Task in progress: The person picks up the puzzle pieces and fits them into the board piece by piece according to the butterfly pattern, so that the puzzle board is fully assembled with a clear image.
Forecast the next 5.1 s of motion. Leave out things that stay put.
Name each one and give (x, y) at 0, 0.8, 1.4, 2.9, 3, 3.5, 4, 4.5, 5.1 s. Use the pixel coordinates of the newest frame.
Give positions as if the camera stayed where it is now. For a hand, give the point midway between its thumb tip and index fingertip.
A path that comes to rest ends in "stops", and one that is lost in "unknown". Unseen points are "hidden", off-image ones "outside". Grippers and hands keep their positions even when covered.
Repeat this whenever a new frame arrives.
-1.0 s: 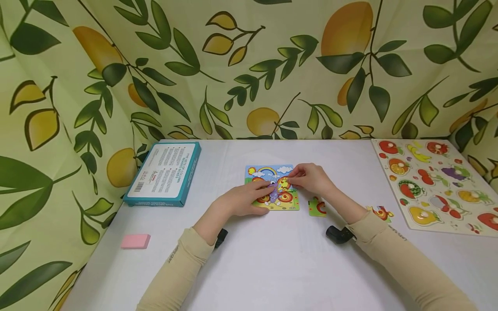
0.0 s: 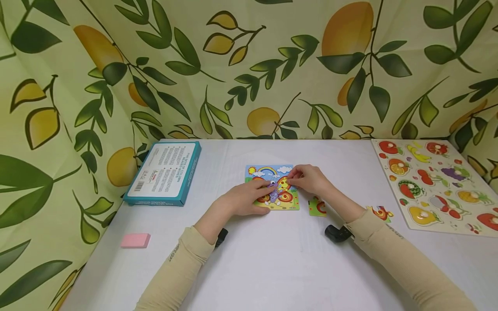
green corner puzzle piece with red arc: (317, 207) (317, 207) (317, 207) (256, 197) stops
left hand: (276, 200) (277, 199) (268, 201) (249, 205) stops
right hand: (291, 181) (295, 189) (323, 207) (264, 194) (263, 194) (261, 196) (261, 195) (261, 196) (261, 200)

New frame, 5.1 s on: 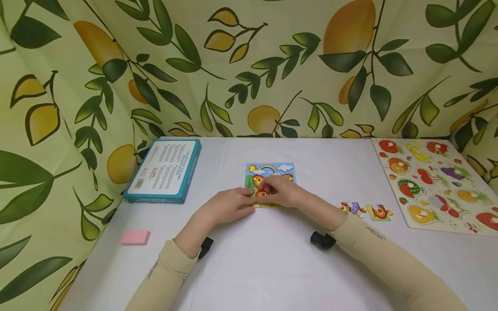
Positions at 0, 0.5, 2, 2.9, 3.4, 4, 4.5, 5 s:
purple butterfly body puzzle piece: (353, 208) (353, 208) (271, 193) stops
green corner puzzle piece with orange wing: (379, 213) (379, 213) (379, 213) (379, 213) (379, 213) (379, 213) (379, 213) (366, 205)
left hand: (258, 206) (259, 207) (259, 204) (260, 205) (260, 206) (267, 206) (271, 207) (271, 207)
right hand: (262, 198) (339, 201) (276, 192) (276, 193) (276, 192) (279, 199) (367, 204) (370, 208)

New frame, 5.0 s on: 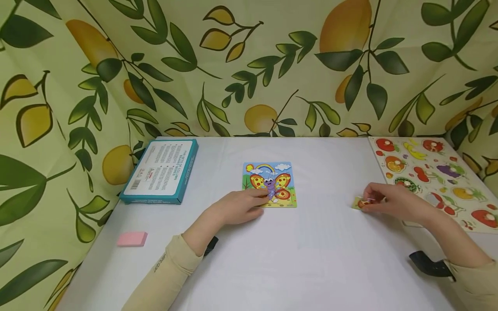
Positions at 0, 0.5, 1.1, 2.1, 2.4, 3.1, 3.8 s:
green corner puzzle piece with orange wing: (363, 204) (289, 194) (289, 197) (283, 192) stops
right hand: (367, 207) (293, 191) (291, 188) (285, 188) stops

